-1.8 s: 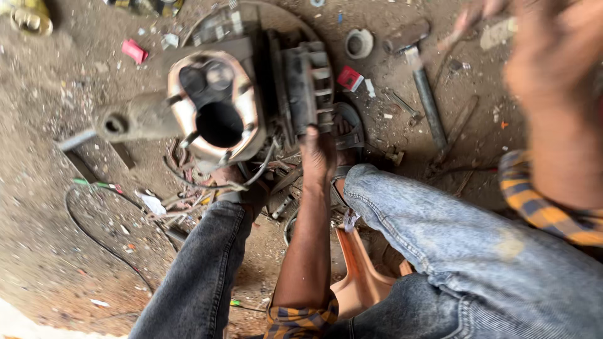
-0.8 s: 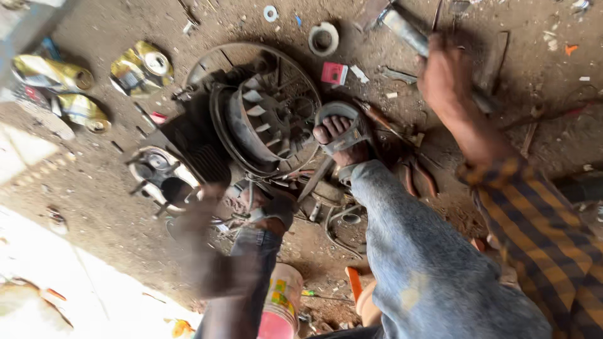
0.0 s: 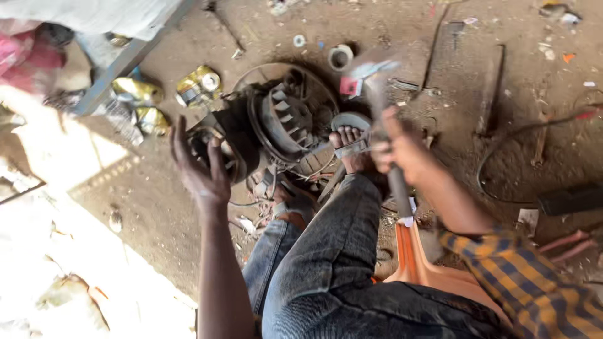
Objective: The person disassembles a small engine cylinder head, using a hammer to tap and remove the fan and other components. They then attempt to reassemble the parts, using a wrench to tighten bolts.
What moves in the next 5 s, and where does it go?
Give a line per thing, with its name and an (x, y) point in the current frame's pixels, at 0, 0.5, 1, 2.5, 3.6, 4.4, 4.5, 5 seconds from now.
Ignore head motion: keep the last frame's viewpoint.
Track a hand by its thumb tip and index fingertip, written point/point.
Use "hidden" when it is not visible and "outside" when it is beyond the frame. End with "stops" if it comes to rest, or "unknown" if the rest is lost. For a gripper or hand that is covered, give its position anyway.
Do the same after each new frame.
small engine with finned flywheel: (253, 127) (251, 128) (252, 122) (261, 116) (260, 120) (264, 127) (269, 129) (205, 171)
metal-handled hammer: (380, 104) (373, 120) (420, 89) (420, 89) (420, 89) (420, 89) (420, 89) hidden
left hand: (213, 138)/(178, 117) (215, 139)/(177, 117) (218, 142)/(177, 118) (223, 136)/(179, 112) (222, 140)/(181, 119) (241, 122)/(215, 118) (238, 130)/(216, 125) (143, 198)/(136, 183)
right hand: (391, 109)/(375, 133) (380, 126)/(387, 135) (326, 128)/(331, 94) (304, 131)/(306, 85) (309, 128)/(311, 118) (314, 92)/(305, 93) (315, 96)/(307, 96) (239, 151)/(235, 143)

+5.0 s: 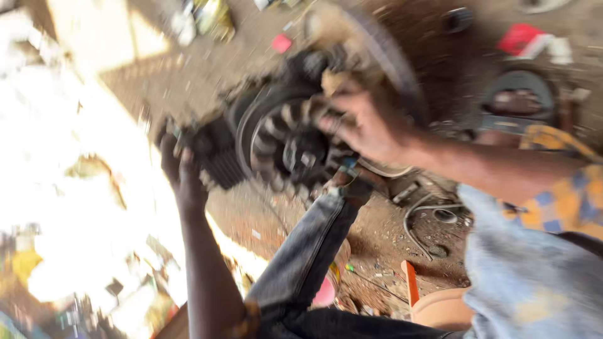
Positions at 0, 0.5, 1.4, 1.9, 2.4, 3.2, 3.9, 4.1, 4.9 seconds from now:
small engine with finned flywheel: (269, 137) (248, 137) (246, 135) (244, 133) (252, 135) (239, 130) (235, 136) (236, 134) (242, 141)
left hand: (187, 150)/(178, 124) (170, 154)/(148, 111) (173, 149)/(167, 113) (172, 150)/(167, 119) (179, 150)/(173, 115) (182, 146)/(177, 113) (179, 151)/(169, 112) (179, 151)/(169, 110) (173, 154)/(166, 120)
right hand: (320, 122)/(313, 104) (304, 125)/(306, 103) (295, 124)/(298, 99) (288, 125)/(289, 96) (289, 130)/(288, 91) (258, 124)/(235, 130) (261, 142)/(236, 134) (262, 139)/(240, 127) (296, 116)/(289, 87)

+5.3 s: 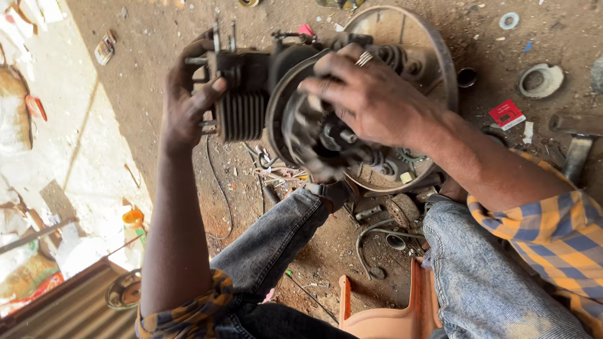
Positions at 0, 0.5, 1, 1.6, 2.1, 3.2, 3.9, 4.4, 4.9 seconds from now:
small engine with finned flywheel: (287, 99) (314, 94) (306, 91) (298, 94) (303, 100) (422, 68) (399, 61) (397, 58) (392, 61)
metal-handled hammer: (578, 153) (578, 153) (578, 153) (578, 153) (578, 153) outside outside (552, 183) (496, 133)
left hand: (222, 87)/(216, 49) (265, 87)/(253, 42) (238, 75)/(229, 34) (235, 75)/(229, 40) (240, 83)/(230, 45) (389, 20)/outside (372, 17)/outside (365, 8)/outside (378, 15)/outside
right hand: (323, 114)/(309, 95) (361, 134)/(335, 140) (380, 92)/(358, 69) (367, 82)/(347, 71) (411, 96)/(400, 70) outside/(596, 234) outside (553, 207)/(518, 200) (504, 184)/(479, 170)

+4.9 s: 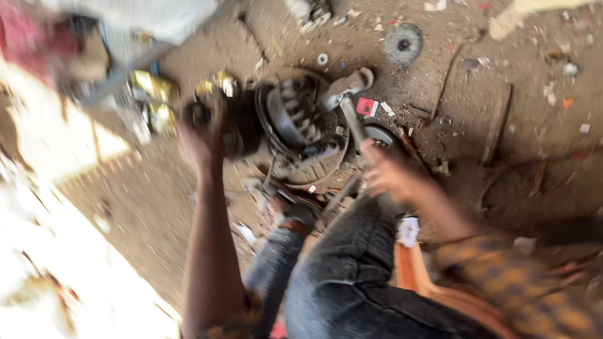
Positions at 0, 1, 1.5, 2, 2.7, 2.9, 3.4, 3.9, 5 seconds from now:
small engine with finned flywheel: (262, 118) (271, 121) (266, 119) (259, 126) (267, 130) (261, 123) (262, 128) (277, 144) (263, 135)
metal-handled hammer: (355, 124) (583, 180) (446, 120) (351, 127) (396, 138) (549, 125) (461, 121) (401, 157) (350, 146)
left hand: (233, 100)/(211, 100) (239, 105)/(213, 104) (235, 108)/(207, 106) (232, 103)/(202, 101) (229, 107)/(191, 103) (232, 111)/(204, 105) (238, 118)/(205, 113) (244, 117)/(202, 110) (239, 122)/(206, 118)
right hand: (385, 150)/(374, 153) (560, 119)/(525, 143) (455, 141)/(454, 145) (384, 144)/(378, 156) (409, 150)/(403, 158) (526, 107)/(493, 120) (465, 131)/(453, 154) (415, 165)/(411, 179) (374, 151)/(370, 167)

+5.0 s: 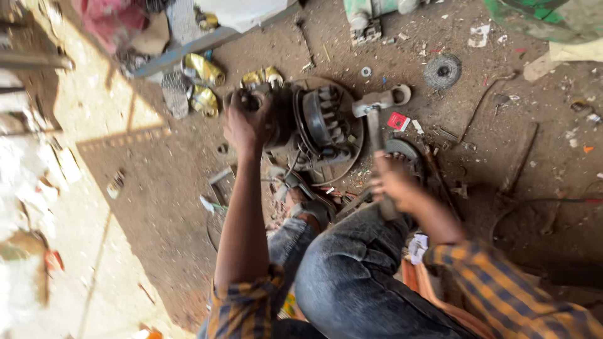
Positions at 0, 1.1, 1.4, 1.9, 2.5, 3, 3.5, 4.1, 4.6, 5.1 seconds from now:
metal-handled hammer: (376, 137) (435, 123) (435, 123) (448, 132) (451, 140) (464, 133) (491, 131) (507, 129) (526, 150) (547, 138)
flat steel chisel bar: (356, 194) (356, 194) (356, 194) (356, 194) (361, 190) (366, 174) (388, 110) (383, 109) (386, 100) (382, 102)
left hand: (275, 97)/(244, 89) (275, 97)/(247, 88) (277, 99)/(249, 89) (271, 98)/(246, 89) (379, 190)/(372, 179) (376, 176)/(368, 163) (402, 107)/(409, 95) (393, 104)/(400, 94) (397, 96)/(404, 84) (391, 98)/(398, 86)
right hand: (396, 147)/(388, 163) (320, 127)/(323, 88) (322, 125)/(325, 91) (447, 142)/(454, 128) (456, 164)/(470, 153) (460, 154)/(471, 150) (480, 151)/(479, 157) (503, 145)/(496, 157) (463, 127)/(456, 140) (540, 147)/(527, 160)

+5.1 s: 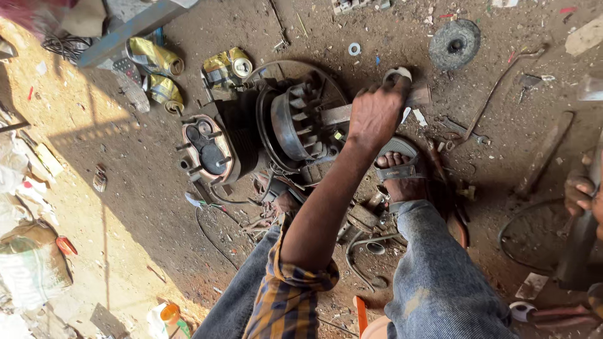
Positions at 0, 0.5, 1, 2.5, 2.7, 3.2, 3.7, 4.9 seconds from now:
metal-handled hammer: (596, 160) (589, 152) (588, 153) (500, 187) (496, 197) (586, 205) (489, 206) (520, 236)
flat steel chisel bar: (375, 106) (371, 108) (377, 108) (396, 157) (378, 162) (365, 168) (356, 173) (356, 177)
left hand: (387, 99)/(395, 83) (388, 96)/(394, 86) (394, 103)/(399, 85) (417, 157)/(421, 141) (405, 170)/(403, 148) (384, 176)/(390, 152) (386, 188)/(385, 165) (391, 186)/(385, 168)
right hand: (583, 166)/(562, 176) (586, 173)/(564, 178) (589, 176)/(554, 182) (497, 202)/(502, 214) (493, 213)/(500, 221) (527, 238)/(533, 220) (488, 223)/(495, 216) (514, 244)/(527, 234)

